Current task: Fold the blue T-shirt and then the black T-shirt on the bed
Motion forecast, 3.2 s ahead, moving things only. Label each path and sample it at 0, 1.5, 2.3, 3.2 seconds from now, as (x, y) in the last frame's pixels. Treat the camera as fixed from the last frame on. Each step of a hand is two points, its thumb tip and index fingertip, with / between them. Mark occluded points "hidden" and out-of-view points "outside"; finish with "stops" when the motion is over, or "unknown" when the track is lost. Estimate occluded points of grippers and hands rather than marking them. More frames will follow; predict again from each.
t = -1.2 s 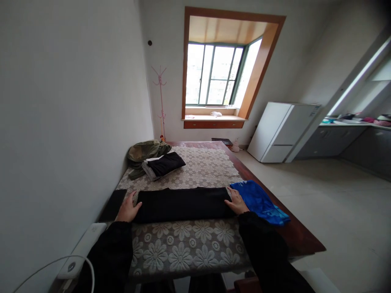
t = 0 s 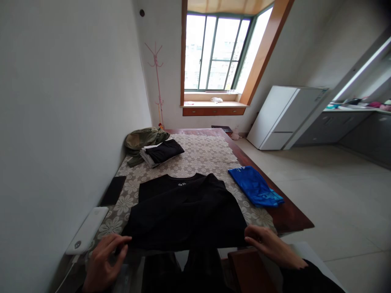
black T-shirt with chest logo: (185, 213) (181, 215) (191, 266) (185, 246)
left hand: (124, 246)/(129, 241) (135, 221)/(139, 218) outside (148, 292)/(153, 281)
right hand: (244, 235)/(247, 240) (222, 183)/(220, 184) outside (225, 276)/(219, 270)

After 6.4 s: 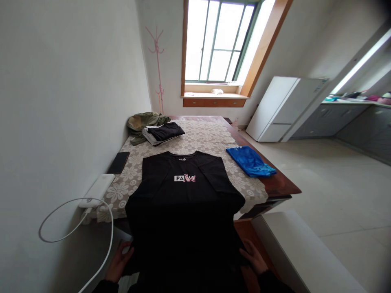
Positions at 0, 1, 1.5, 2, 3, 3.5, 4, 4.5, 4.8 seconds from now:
black T-shirt with chest logo: (185, 208) (187, 202) (186, 207) (187, 198) (184, 185) (183, 185) (185, 184) stops
right hand: (241, 248)/(237, 243) (273, 215)/(269, 213) (283, 225)/(276, 221) (268, 197)/(265, 192) (223, 150)/(223, 150) (221, 152)/(221, 151) (231, 172)/(233, 170) (238, 192)/(244, 200) (239, 194)/(246, 202)

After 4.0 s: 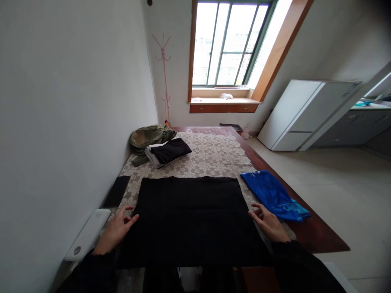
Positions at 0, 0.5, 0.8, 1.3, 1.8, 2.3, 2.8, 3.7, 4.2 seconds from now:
left hand: (139, 214)/(135, 209) (133, 240)/(128, 231) (129, 247)/(126, 236) (163, 229)/(165, 218) (151, 217)/(151, 202) (183, 195)/(184, 185) (187, 198)/(189, 186) (153, 229)/(153, 211) (157, 248)/(158, 227)
right hand: (249, 211)/(250, 206) (260, 247)/(269, 257) (263, 250)/(271, 262) (228, 228)/(223, 218) (237, 215)/(237, 202) (197, 194)/(197, 183) (196, 196)/(194, 185) (242, 222)/(246, 208) (230, 241)/(232, 221)

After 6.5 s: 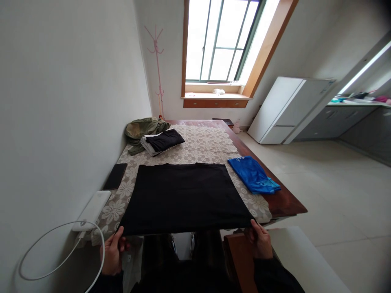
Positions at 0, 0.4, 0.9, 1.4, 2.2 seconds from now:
black T-shirt with chest logo: (185, 197) (184, 189) (183, 183) stops
right hand: (252, 221)/(254, 233) (257, 188)/(255, 198) (227, 165)/(228, 167) (225, 170)/(225, 170) (223, 168)/(223, 169)

